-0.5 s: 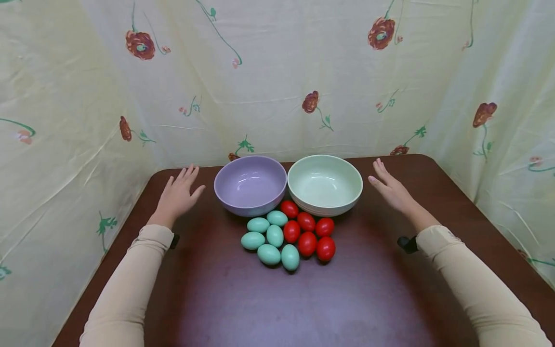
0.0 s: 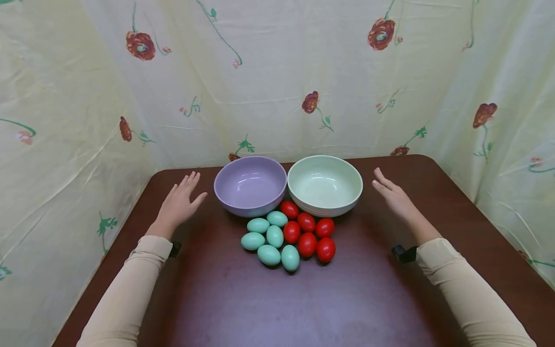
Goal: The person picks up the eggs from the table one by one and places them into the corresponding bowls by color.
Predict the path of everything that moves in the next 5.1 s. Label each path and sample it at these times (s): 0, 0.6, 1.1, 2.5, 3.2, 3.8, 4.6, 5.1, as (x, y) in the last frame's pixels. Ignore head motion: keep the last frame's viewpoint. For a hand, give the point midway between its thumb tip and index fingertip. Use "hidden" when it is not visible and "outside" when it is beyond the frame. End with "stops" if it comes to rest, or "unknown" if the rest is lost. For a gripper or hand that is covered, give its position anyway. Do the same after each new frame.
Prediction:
left hand: (199, 184) (200, 191) (203, 198) (218, 219) (237, 225) (244, 230) (246, 234) (248, 237)
right hand: (374, 174) (370, 181) (368, 185) (360, 191) stops

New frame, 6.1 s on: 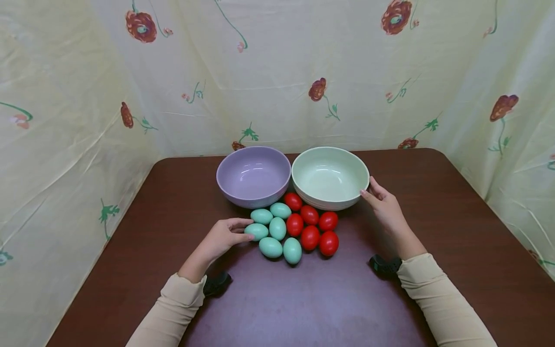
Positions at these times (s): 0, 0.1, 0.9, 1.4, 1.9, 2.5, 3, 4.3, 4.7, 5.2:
mint green egg: (256, 232) (256, 232) (256, 232) (254, 228) (250, 217) (251, 201) (252, 191) (259, 170) stops
left hand: (252, 231) (253, 231) (252, 232) (250, 227) (247, 216) (246, 200) (247, 190) (254, 167) (256, 166) (260, 167)

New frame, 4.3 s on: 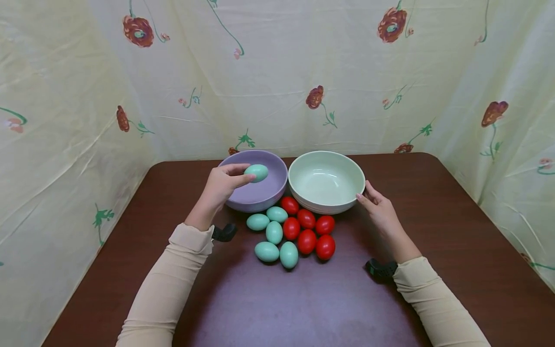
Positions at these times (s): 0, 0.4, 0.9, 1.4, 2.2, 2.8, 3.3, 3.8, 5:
mint green egg: (256, 173) (257, 171) (260, 172) (264, 175) (266, 181) (266, 183) (267, 185) stops
left hand: (251, 171) (253, 169) (257, 171) (261, 173) (264, 179) (264, 181) (265, 182) (265, 184) (266, 187)

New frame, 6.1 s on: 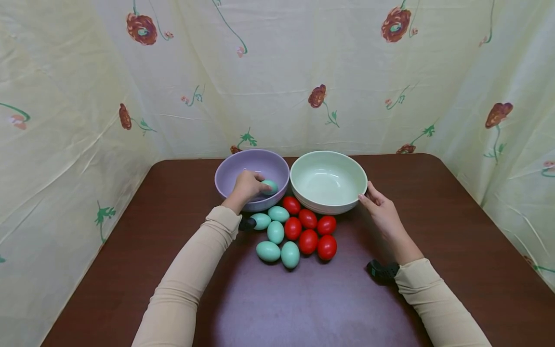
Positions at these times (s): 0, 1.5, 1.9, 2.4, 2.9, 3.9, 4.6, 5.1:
left hand: (267, 186) (264, 171) (264, 171) (269, 190) (265, 205) (263, 224) (264, 235) (264, 239)

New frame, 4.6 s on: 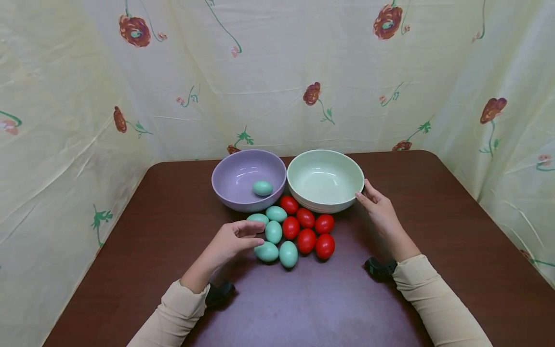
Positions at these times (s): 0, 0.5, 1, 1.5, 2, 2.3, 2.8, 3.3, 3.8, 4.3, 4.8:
mint green egg: (266, 252) (266, 252) (266, 252) (266, 252) (267, 251) (266, 252) (267, 252) (267, 253) (266, 248) (265, 243) (264, 234)
left hand: (262, 236) (262, 240) (262, 241) (264, 246) (264, 251) (265, 251) (265, 251) (265, 253) (263, 249) (262, 242) (261, 233)

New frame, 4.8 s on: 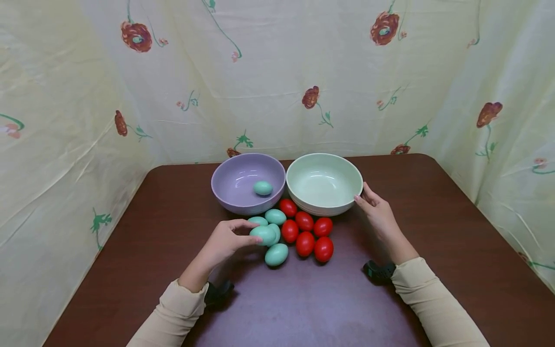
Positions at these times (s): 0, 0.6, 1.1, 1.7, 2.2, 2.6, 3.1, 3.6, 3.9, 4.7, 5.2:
mint green egg: (262, 236) (257, 217) (257, 207) (252, 189) (253, 177) (253, 172) (255, 168) (256, 169) (256, 171) (257, 177) (259, 182)
left hand: (260, 235) (254, 216) (253, 205) (249, 187) (249, 176) (249, 169) (251, 165) (253, 167) (253, 169) (255, 174) (255, 179)

